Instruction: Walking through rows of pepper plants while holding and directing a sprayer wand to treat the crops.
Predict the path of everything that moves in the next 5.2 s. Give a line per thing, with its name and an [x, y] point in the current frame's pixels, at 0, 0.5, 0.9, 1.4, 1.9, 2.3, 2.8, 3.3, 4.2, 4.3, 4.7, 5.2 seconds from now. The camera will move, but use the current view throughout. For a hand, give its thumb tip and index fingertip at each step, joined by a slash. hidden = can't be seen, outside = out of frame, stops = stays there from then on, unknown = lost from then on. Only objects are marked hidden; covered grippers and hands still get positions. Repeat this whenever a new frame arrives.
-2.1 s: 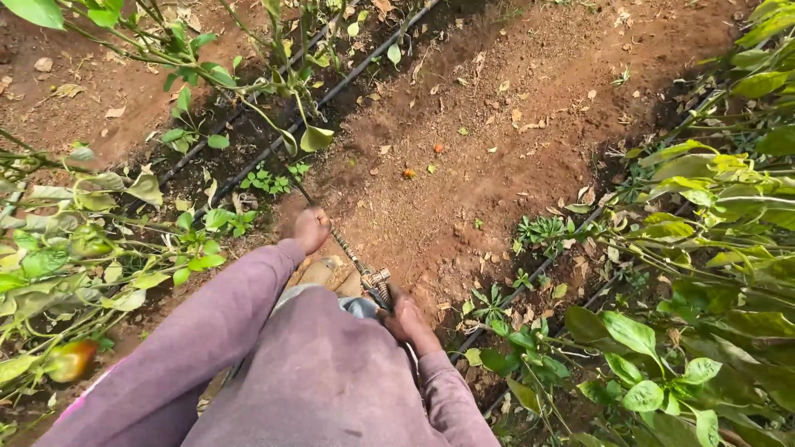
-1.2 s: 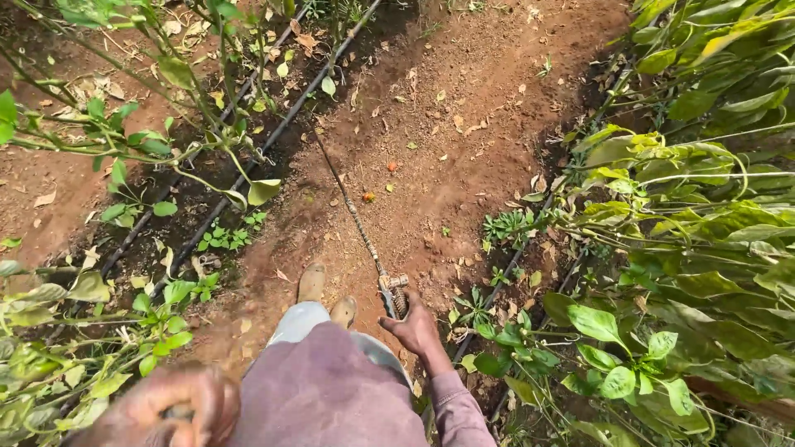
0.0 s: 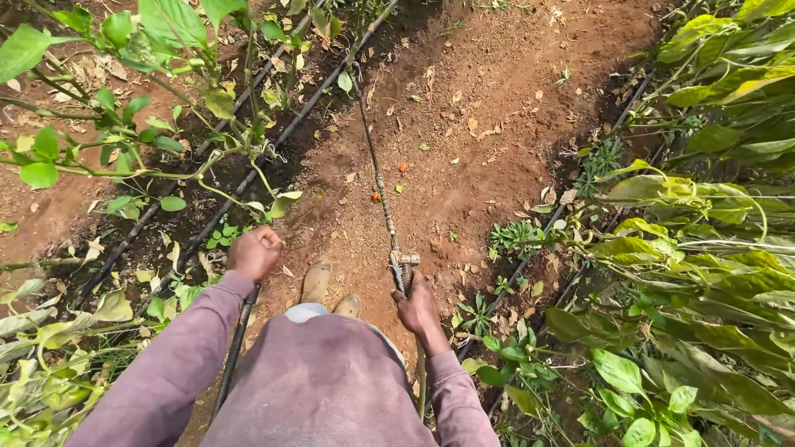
metal sprayer wand: [386, 214] [383, 211] [378, 207] [350, 220] [354, 213] [360, 226] [347, 225] [349, 204] [365, 202] [372, 201] [402, 147] [392, 134]
black sprayer pump lever: [237, 338] [239, 325] [235, 329] [239, 365] [243, 359] [246, 356] [254, 350] [247, 355] [274, 308] [281, 306] [289, 292] [273, 286]
left hand: [281, 249]/[283, 247] [288, 240]/[287, 240] [282, 240]/[281, 240] [291, 293]/[290, 303] unknown
right hand: [394, 295]/[406, 276] [389, 296]/[404, 276] [386, 293]/[403, 271] [368, 300]/[394, 265] [384, 301]/[394, 266] [384, 303]/[408, 273] [393, 292]/[403, 274] [374, 277]/[392, 246] [393, 269]/[403, 255] [397, 271]/[409, 252] [412, 226]/[422, 207] [397, 210]/[407, 197]

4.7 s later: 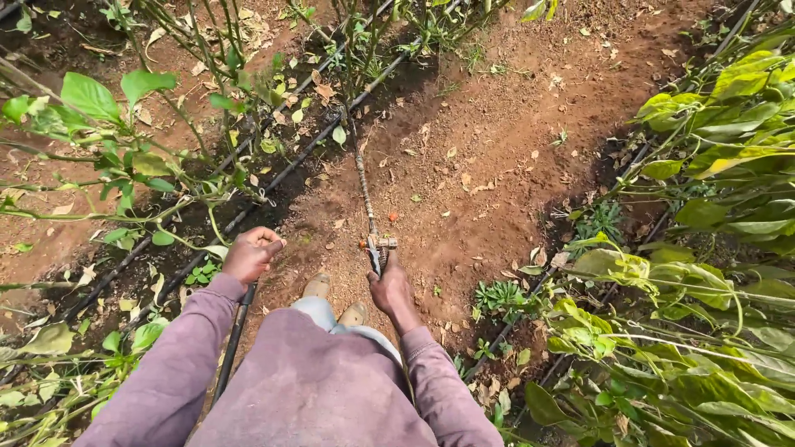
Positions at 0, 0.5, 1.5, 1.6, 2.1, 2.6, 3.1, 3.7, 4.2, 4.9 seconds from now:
metal sprayer wand: [366, 199] [361, 186] [361, 210] [365, 220] [423, 167] [441, 160] [436, 167] [468, 156] [484, 103] [498, 80]
black sprayer pump lever: [235, 335] [219, 328] [159, 320] [190, 312] [276, 290] [300, 274] [318, 252] [372, 74] [359, 148] [385, 197]
left hand: [280, 244]/[280, 243] [260, 233]/[259, 232] [201, 253]/[208, 264] [130, 310]/[128, 337] [318, 219]/[323, 218] [344, 200]/[341, 201] [364, 183]/[360, 183] [405, 83]/[388, 107] [401, 101]/[403, 103] [406, 133]/[408, 131]
right hand: [369, 278]/[385, 259] [360, 260]/[374, 248] [353, 297]/[386, 279] [362, 302]/[398, 282] [421, 249]/[438, 237] [445, 238]/[459, 226] [444, 243]/[457, 233] [481, 216]/[494, 210] [489, 169]/[507, 159] [521, 143]/[525, 130]

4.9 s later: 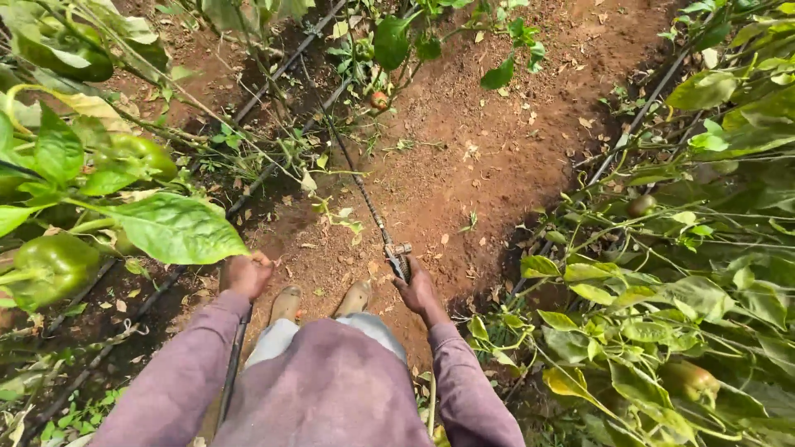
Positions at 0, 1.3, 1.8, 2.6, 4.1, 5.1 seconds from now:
metal sprayer wand: [370, 206] [416, 213] [442, 153] [458, 109] [500, 47] outside
black sprayer pump lever: [235, 360] [283, 343] [291, 245] [333, 199] [396, 186] outside
left hand: [268, 271]/[270, 268] [300, 370]/[290, 364] [346, 180]/[346, 180] [391, 134]/[383, 135] [463, 75]/[449, 83] outside
right hand: [392, 281]/[402, 258] [397, 292]/[429, 280] [423, 231]/[440, 215] [460, 186]/[471, 176] [540, 117]/[541, 107] outside

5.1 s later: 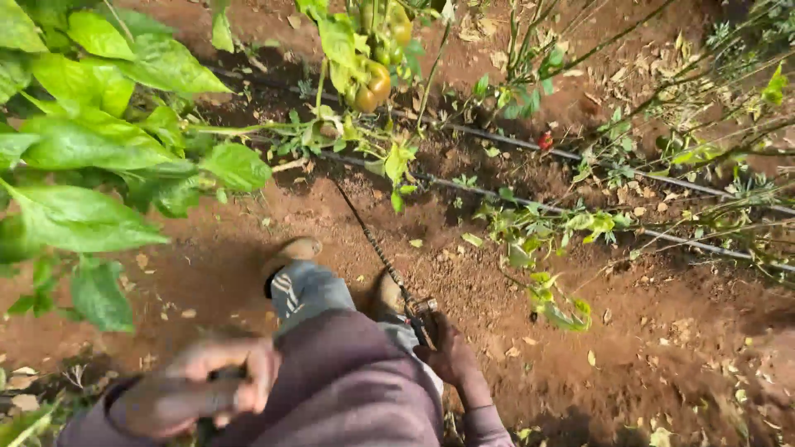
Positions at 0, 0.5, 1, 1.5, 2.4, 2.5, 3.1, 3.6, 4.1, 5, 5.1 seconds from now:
metal sprayer wand: [380, 255] [393, 243] [400, 243] [402, 242] [425, 228] [426, 229] [397, 248] [359, 245] [354, 251] [365, 272] [372, 281]
black sprayer pump lever: [224, 379] [306, 370] [305, 342] [304, 322] [308, 323] [304, 314] [245, 266] [223, 246] [247, 246] [226, 289] hidden
left hand: [271, 358]/[268, 373] [328, 269]/[330, 265] [342, 238]/[344, 236] [354, 226]/[355, 227] [360, 225]/[359, 221] [360, 222]/[360, 219] [314, 193]/[317, 191] [324, 203]/[327, 201] [354, 211]/[350, 214] [319, 252]/[315, 265] [259, 344]/[222, 350]
right hand: [414, 339]/[426, 306] [442, 323]/[455, 304] [449, 327]/[457, 304] [445, 324]/[454, 299] [437, 313]/[457, 292] [438, 314]/[458, 295] [390, 317]/[411, 307] [325, 326]/[362, 312] [328, 332]/[342, 322] [326, 344]/[354, 342] [329, 348]/[366, 347]

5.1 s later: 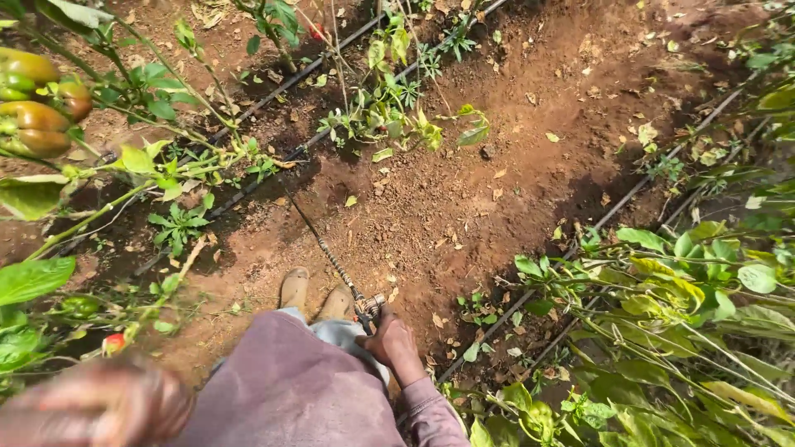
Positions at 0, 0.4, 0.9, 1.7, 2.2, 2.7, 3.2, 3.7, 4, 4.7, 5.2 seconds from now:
metal sprayer wand: [333, 261] [351, 214] [350, 219] [358, 213] [345, 225] [368, 240] [398, 247] [430, 229] [436, 199] [452, 153] [453, 175]
black sprayer pump lever: hidden hidden hidden [233, 344] [196, 337] [225, 333] [209, 322] [196, 271] [246, 308] [307, 264] [313, 257]
left hand: [146, 373]/[149, 407] [277, 260]/[278, 261] [308, 269]/[303, 275] [265, 267]/[266, 273] [258, 254]/[255, 264] [294, 247]/[291, 248] [280, 240]/[281, 234] [235, 286]/[219, 284] [302, 217]/[305, 216] [347, 185]/[343, 185] [360, 178]/[354, 177]
right hand: [353, 335]/[384, 306] [361, 307]/[381, 284] [372, 310]/[388, 287] [374, 291]/[387, 275] [355, 299]/[383, 282] [361, 321]/[384, 318] [378, 312]/[403, 315] [405, 301]/[437, 293] [426, 263]/[447, 246] [462, 218]/[471, 205] [467, 243]/[479, 225]

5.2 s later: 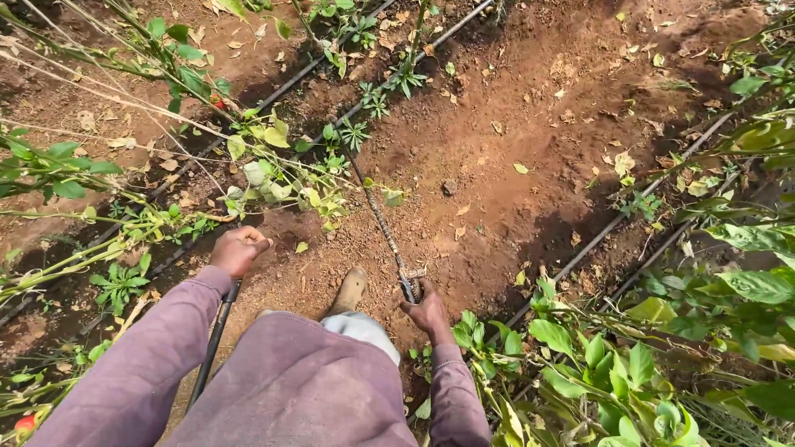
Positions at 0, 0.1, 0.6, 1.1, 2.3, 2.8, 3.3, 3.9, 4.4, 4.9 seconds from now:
metal sprayer wand: [385, 230] [389, 239] [400, 257] [398, 254] [403, 255] [406, 214] [410, 215] [409, 212] [412, 212] [419, 212]
black sprayer pump lever: [215, 338] [215, 336] [194, 378] [234, 342] [20, 374] [209, 331] [215, 316] [226, 303] [232, 303] [244, 282]
left hand: [272, 246]/[268, 245] [275, 244]/[272, 242] [248, 329]/[238, 343] [287, 255]/[282, 255] [35, 340]/[55, 342] [253, 249]/[257, 247] [265, 231]/[264, 233] [276, 222]/[275, 225] [279, 219]/[280, 221] [295, 205]/[299, 208]
right hand: [398, 304]/[417, 280] [408, 310]/[424, 287] [430, 339]/[446, 313] [427, 338]/[441, 315] [390, 337]/[425, 319] [393, 297]/[416, 281] [394, 288]/[413, 275] [396, 285]/[408, 273] [400, 286]/[413, 275] [407, 284]/[419, 273]

